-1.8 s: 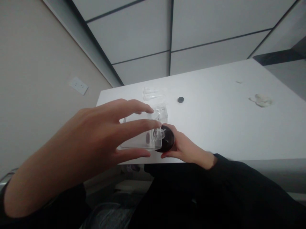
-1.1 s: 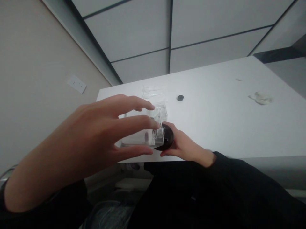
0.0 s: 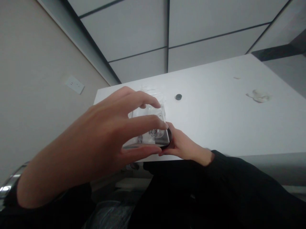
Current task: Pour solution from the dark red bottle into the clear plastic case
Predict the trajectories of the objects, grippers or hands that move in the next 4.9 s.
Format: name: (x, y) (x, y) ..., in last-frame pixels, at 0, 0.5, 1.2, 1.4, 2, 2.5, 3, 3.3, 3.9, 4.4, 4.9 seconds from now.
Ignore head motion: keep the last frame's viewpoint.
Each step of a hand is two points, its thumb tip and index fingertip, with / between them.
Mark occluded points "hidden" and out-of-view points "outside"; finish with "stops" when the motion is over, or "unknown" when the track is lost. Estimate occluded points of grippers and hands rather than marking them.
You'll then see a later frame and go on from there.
clear square plastic bottle: (147, 128) (148, 130) (159, 131) (162, 132) (169, 134) (173, 136) (178, 139) (182, 139) (184, 140) (181, 138) (135, 126)
left hand: (153, 142)/(164, 132) (152, 143)/(163, 131) (163, 144)/(170, 127) (167, 143)/(174, 127) (174, 141)/(184, 124) (173, 139)/(187, 124) (173, 135)/(185, 130) (170, 138)/(184, 132) (179, 140)/(183, 133) (184, 135)/(185, 130) (145, 144)/(157, 121)

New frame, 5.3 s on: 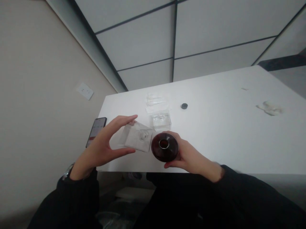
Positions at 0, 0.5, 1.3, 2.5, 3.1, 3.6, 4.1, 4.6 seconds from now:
clear square plastic bottle: (137, 137) (138, 123) hidden (141, 119) stops
clear square plastic bottle: (161, 121) (161, 121) (162, 116) (141, 150) (138, 148) (138, 143) stops
left hand: (136, 148)/(139, 117) (139, 129)/(136, 114) (165, 126)/(165, 107) (145, 161)/(135, 139) (137, 161)/(127, 135) (139, 162)/(130, 131) (143, 158)/(141, 130) (143, 158)/(145, 130)
right hand: (160, 170)/(159, 134) (164, 169)/(160, 134) (163, 170)/(159, 135) (167, 171)/(162, 135) (166, 171)/(161, 135) stops

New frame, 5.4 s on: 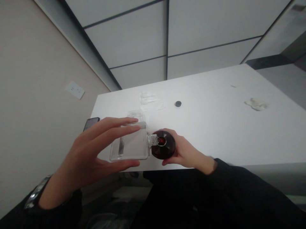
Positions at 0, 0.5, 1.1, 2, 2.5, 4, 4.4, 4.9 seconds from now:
clear square plastic bottle: (131, 141) (130, 141) (131, 141) (132, 140) (132, 140) (135, 140) stops
left hand: (137, 156)/(141, 130) (136, 158)/(142, 127) (141, 160)/(146, 133) (140, 160)/(143, 138) (138, 158)/(146, 139) (137, 154)/(148, 137) (140, 157)/(150, 136) (138, 157)/(150, 136)

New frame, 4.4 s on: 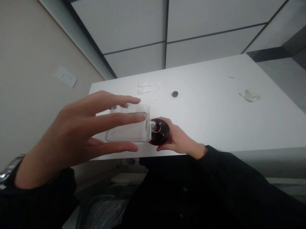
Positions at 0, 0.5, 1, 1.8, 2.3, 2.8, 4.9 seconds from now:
clear square plastic bottle: (129, 123) (130, 123) (131, 123) (134, 122) (137, 123) (140, 121) (140, 121)
left hand: (133, 140)/(144, 121) (131, 139)/(144, 120) (133, 139)/(144, 120) (136, 137)/(146, 120) (138, 143)/(153, 124) (147, 143)/(156, 125) (148, 150)/(148, 93)

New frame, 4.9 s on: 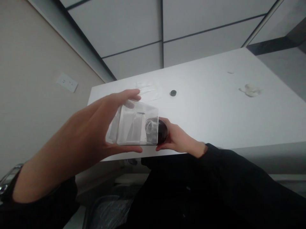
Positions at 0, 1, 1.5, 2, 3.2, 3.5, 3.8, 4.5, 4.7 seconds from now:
clear square plastic bottle: (135, 123) (148, 121) (154, 121) (155, 120) (162, 122) (158, 121) (153, 121) (124, 131) (123, 106)
left hand: (144, 151)/(142, 96) (161, 140)/(186, 67) (169, 141)/(194, 73) (165, 140)/(186, 81) (169, 139)/(192, 83) (165, 140)/(188, 84) (165, 141)/(183, 87) (126, 141)/(121, 115) (129, 120)/(118, 95)

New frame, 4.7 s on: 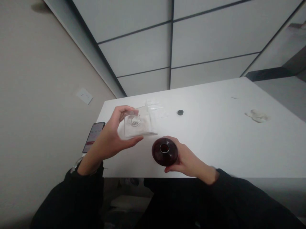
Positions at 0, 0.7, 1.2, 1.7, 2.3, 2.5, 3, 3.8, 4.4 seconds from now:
clear square plastic bottle: (140, 125) (137, 124) (136, 124) (135, 129) (140, 145) (151, 150) (153, 151) (156, 152) (156, 152)
clear square plastic bottle: (138, 123) (152, 124) stops
dark red bottle: (165, 152) (165, 154) (165, 153) (169, 153) (174, 148) (177, 146) (174, 148) (172, 146) (172, 146)
left hand: (141, 136)/(134, 113) (153, 134)/(150, 114) (140, 134)/(135, 112) (139, 136)/(135, 123) (143, 153)/(138, 137) (152, 160)/(147, 142) (157, 164)/(151, 142) (159, 166)/(152, 143) (159, 165)/(153, 143)
right hand: (161, 175)/(158, 140) (162, 177)/(156, 141) (161, 183)/(156, 143) (161, 176)/(159, 140) (165, 166)/(169, 135) (171, 158)/(174, 131) (178, 154)/(169, 134) (180, 151)/(165, 135) (183, 149)/(164, 136)

